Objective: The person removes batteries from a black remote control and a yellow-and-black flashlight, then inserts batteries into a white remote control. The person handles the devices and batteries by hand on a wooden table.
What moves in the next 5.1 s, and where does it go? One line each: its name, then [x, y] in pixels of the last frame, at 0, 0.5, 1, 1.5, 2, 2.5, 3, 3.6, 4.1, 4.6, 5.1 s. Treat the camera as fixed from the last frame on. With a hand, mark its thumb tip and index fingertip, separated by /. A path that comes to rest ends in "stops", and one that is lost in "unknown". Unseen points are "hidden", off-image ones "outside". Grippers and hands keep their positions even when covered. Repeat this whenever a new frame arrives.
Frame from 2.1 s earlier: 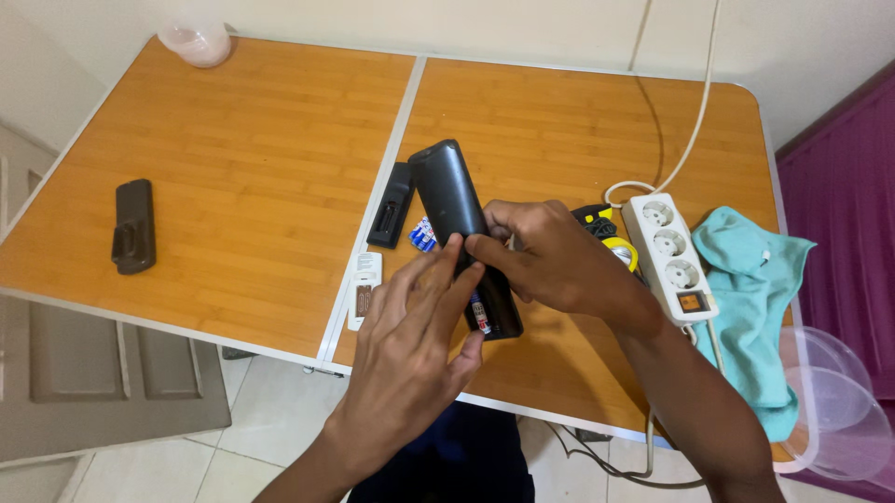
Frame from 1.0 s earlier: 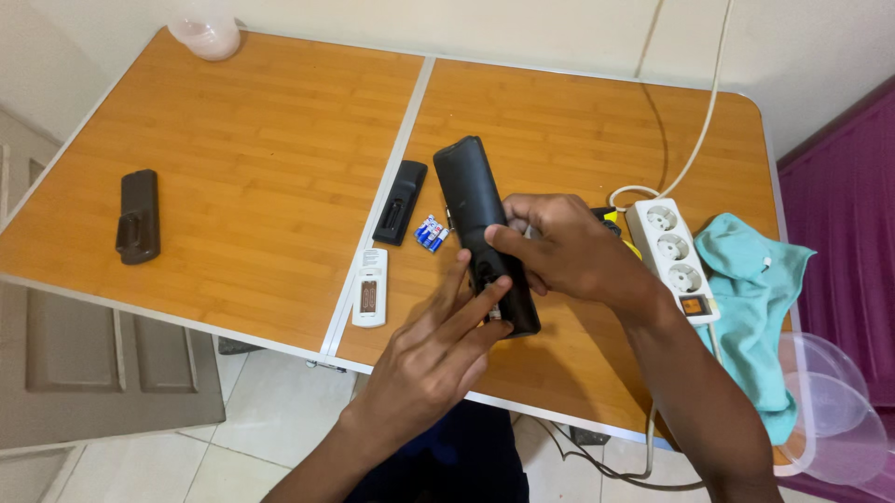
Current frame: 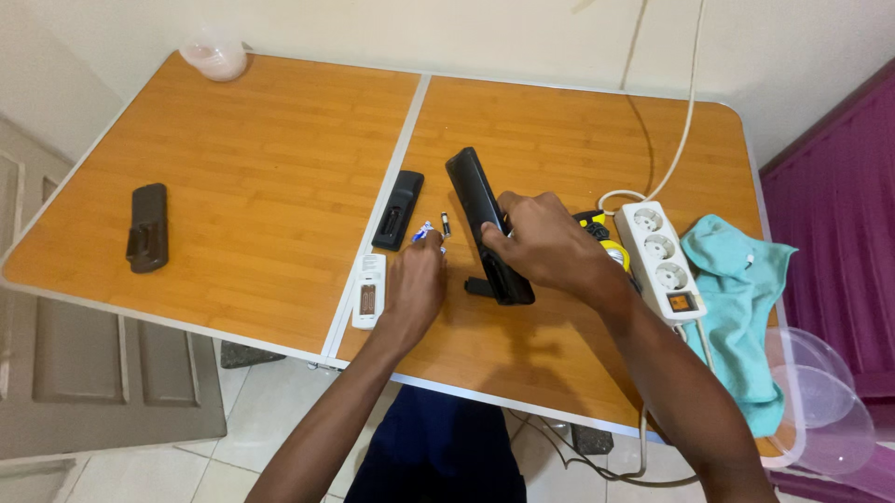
long black remote control: [487, 226] [499, 261] [491, 273] [430, 290] [427, 322] [444, 321] [448, 319] [451, 314] [452, 316] [441, 328] [441, 328]
small blue battery: [418, 244] [424, 229] [412, 227] stops
narrow dark remote battery cover: [478, 286] [478, 286] [478, 286] [478, 286] [476, 284] [500, 298] stops
yellow-and-black flashlight: [603, 239] [603, 239] [603, 239] [603, 239] [603, 239] [603, 239] [603, 239] [603, 239] [603, 239] [603, 239] [568, 247]
left hand: [434, 263]/[433, 240] [428, 256]/[433, 234] [447, 270]/[441, 258] [446, 321]/[408, 267] [433, 355]/[407, 299] [440, 354]/[431, 309] [446, 346]/[425, 298] [447, 338]/[432, 301] [449, 340]/[436, 304] [416, 279]/[394, 252] [489, 247]/[486, 212]
right hand: [484, 227]/[505, 227] [490, 255]/[511, 254] [485, 270]/[500, 269] [470, 271]/[476, 255] [480, 298]/[473, 275] [493, 271]/[482, 245] [505, 278]/[474, 247] [505, 278]/[476, 246] [505, 263]/[492, 230] [505, 252]/[496, 217] [538, 244]/[565, 193]

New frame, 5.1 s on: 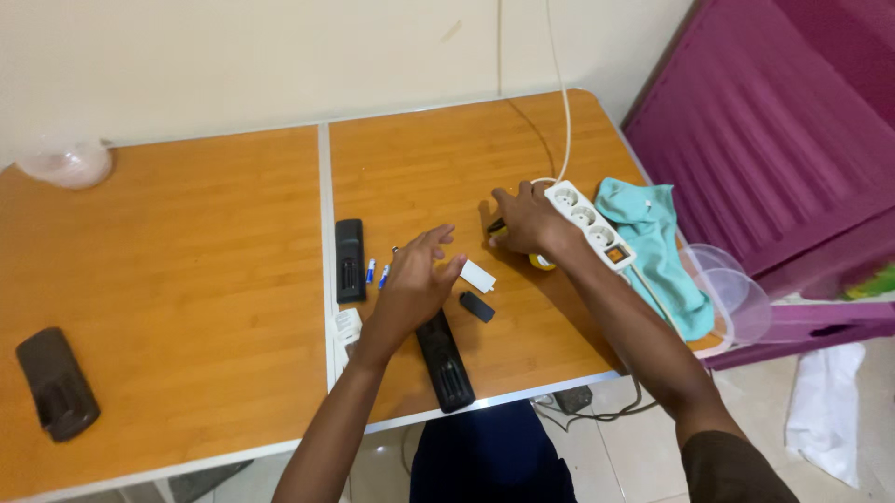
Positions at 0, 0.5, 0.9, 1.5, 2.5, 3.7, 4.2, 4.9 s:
yellow-and-black flashlight: [517, 238] [484, 224] [462, 239] [460, 249] [457, 244] [429, 223] stops
square black flashlight battery cover: hidden [454, 218] [413, 209] [426, 165] [469, 160] [463, 171] [449, 168] [469, 198]
left hand: [463, 258]/[447, 227] [453, 221]/[435, 202] [465, 240]/[455, 213] [458, 241]/[448, 205] [448, 239]/[444, 214] [414, 208]/[412, 194] [413, 209]/[421, 194] [413, 207]/[419, 195]
right hand: [493, 243]/[500, 192] [475, 249]/[480, 190] [449, 256]/[472, 202] [450, 256]/[474, 209] [454, 282]/[469, 189] [492, 213]/[490, 205] [491, 218]/[497, 203] [502, 220]/[494, 222]

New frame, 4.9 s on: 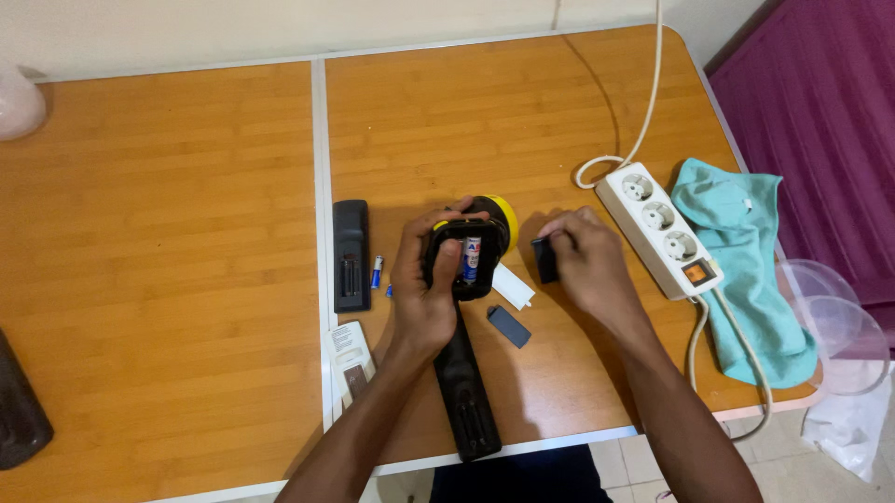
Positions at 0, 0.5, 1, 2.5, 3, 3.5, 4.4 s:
white battery cover: [512, 288] [512, 288] [511, 284] [560, 257] [554, 250] [540, 263] [547, 253]
yellow-and-black flashlight: [470, 250] [473, 254] [471, 255] [489, 270] stops
square black flashlight battery cover: [547, 258] [537, 271] [534, 302] stops
blue-and-white AA battery: [471, 258] [471, 262] [472, 261] [495, 279] [498, 278] stops
left hand: [453, 240]/[460, 216] [446, 252]/[456, 217] [446, 241]/[458, 214] [479, 269]/[484, 229] [485, 268]/[490, 236] [476, 266]/[485, 235] [484, 267]/[494, 242]
right hand: [558, 234]/[546, 233] [526, 252]/[534, 235] [513, 284]/[520, 277] [548, 285]/[555, 250] [543, 261]/[556, 249] [526, 271]/[537, 263] [538, 264]/[551, 262]

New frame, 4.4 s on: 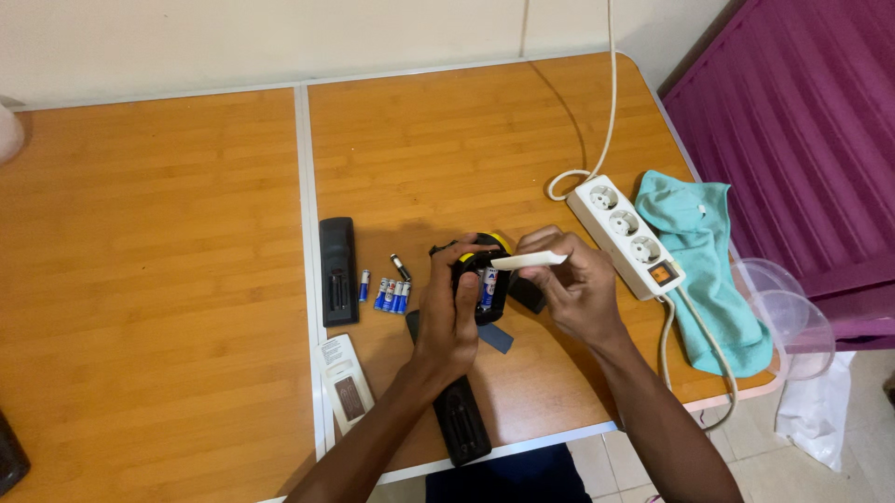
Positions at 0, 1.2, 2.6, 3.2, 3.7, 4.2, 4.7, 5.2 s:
white battery cover: [529, 260] [512, 278] [501, 305] [501, 305] [501, 305] [501, 305] [501, 305] [498, 298]
yellow-and-black flashlight: [478, 277] [461, 262] [473, 266] [470, 266] [463, 262] [423, 243] [433, 246] [431, 245]
blue-and-white AA battery: [488, 288] [464, 268] [483, 273] [482, 273] [489, 276] [504, 240] [504, 246] [497, 257]
silver-and-black AA battery: hidden [450, 268] [469, 273] [467, 271] [460, 269] [406, 251] [419, 250] [421, 254]
left hand: [472, 272]/[480, 250] [433, 253]/[447, 228] [457, 264]/[459, 235] [455, 261]/[454, 236] [445, 259]/[443, 235] [427, 240]/[393, 219] [434, 242]/[405, 224] [424, 241]/[401, 220]
right hand: [521, 269]/[533, 267] [507, 281]/[508, 258] [478, 279]/[493, 258] [476, 281]/[492, 251] [487, 274]/[505, 254] [501, 245]/[505, 233] [488, 250]/[502, 230] [492, 321]/[487, 270]

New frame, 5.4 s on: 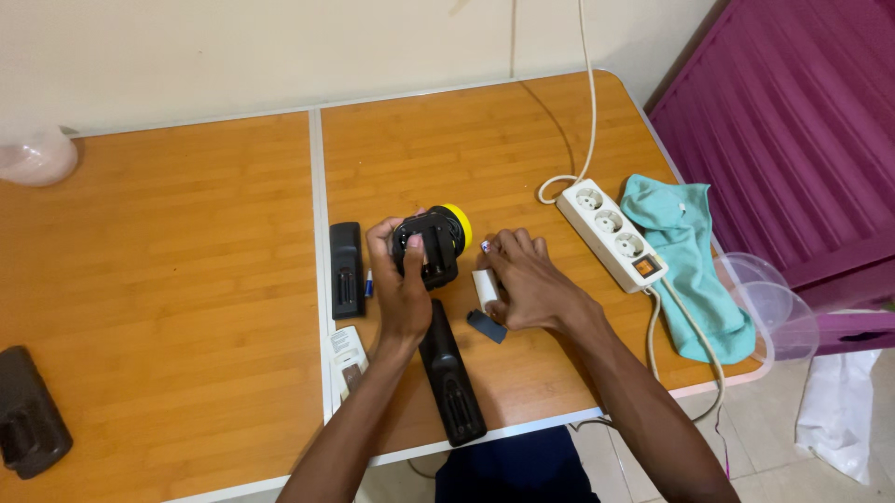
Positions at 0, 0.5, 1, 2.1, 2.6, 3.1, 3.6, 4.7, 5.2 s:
white battery cover: [485, 289] [499, 267] [482, 261] [493, 244] [496, 244] [497, 246] [514, 247] hidden hidden
yellow-and-black flashlight: [431, 245] [430, 248] [455, 258] [456, 256] [461, 258] [463, 260] [453, 254] [450, 247] [455, 240]
silver-and-black AA battery: [419, 250] [420, 253] hidden hidden hidden hidden [442, 258] hidden [467, 257]
left hand: [415, 238]/[407, 222] [400, 244]/[407, 227] [443, 261]/[439, 232] [456, 261]/[458, 235] [463, 262]/[465, 240] [467, 263]/[467, 243] [423, 239]/[431, 229] [444, 253]/[438, 234] [464, 262]/[452, 243]
right hand: [492, 316]/[485, 266] [497, 273]/[499, 261] [503, 253]/[500, 263] [501, 243]/[506, 242] [496, 250]/[501, 238] [497, 250]/[502, 240] [506, 239]/[507, 222] [462, 271]/[461, 239] [470, 269]/[471, 254]

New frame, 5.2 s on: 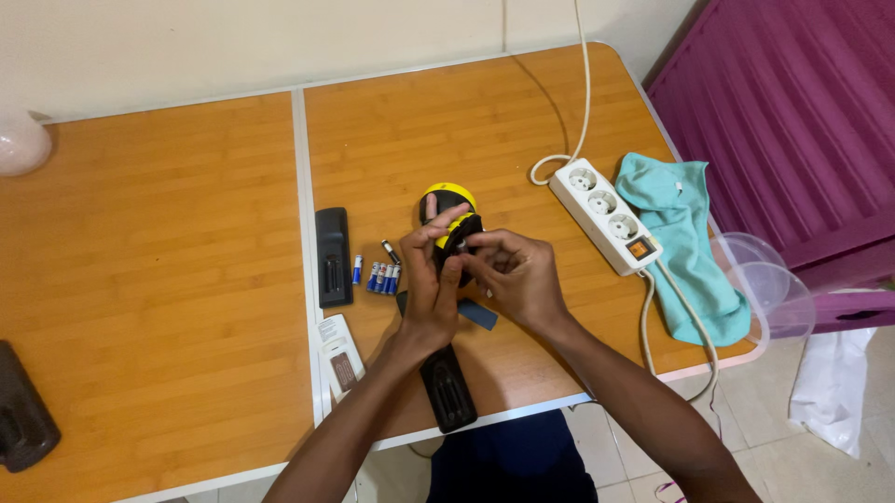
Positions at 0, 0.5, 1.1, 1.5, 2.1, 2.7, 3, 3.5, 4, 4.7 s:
yellow-and-black flashlight: [450, 232] [443, 227] [424, 228] [427, 231] [427, 233] [368, 207] [353, 204] [399, 220] [432, 234] [441, 228]
silver-and-black AA battery: [463, 249] [473, 241] [493, 219] [493, 221] [497, 221] [494, 228] [493, 232] stops
left hand: [459, 254]/[447, 235] [437, 245]/[428, 224] [396, 226]/[395, 204] [407, 223]/[403, 205] [408, 226]/[405, 207] [332, 217]/[326, 197] [311, 216]/[306, 194] [364, 220]/[362, 203] [412, 237]/[413, 218] [445, 249]/[441, 232]
right hand: [466, 261]/[467, 246] [476, 247]/[471, 236] [498, 214]/[489, 206] [494, 223]/[496, 204] [506, 219]/[501, 207] [502, 243]/[505, 226] [502, 249]/[504, 234] [502, 239]/[501, 224] [443, 277]/[441, 235] [451, 271]/[463, 261]

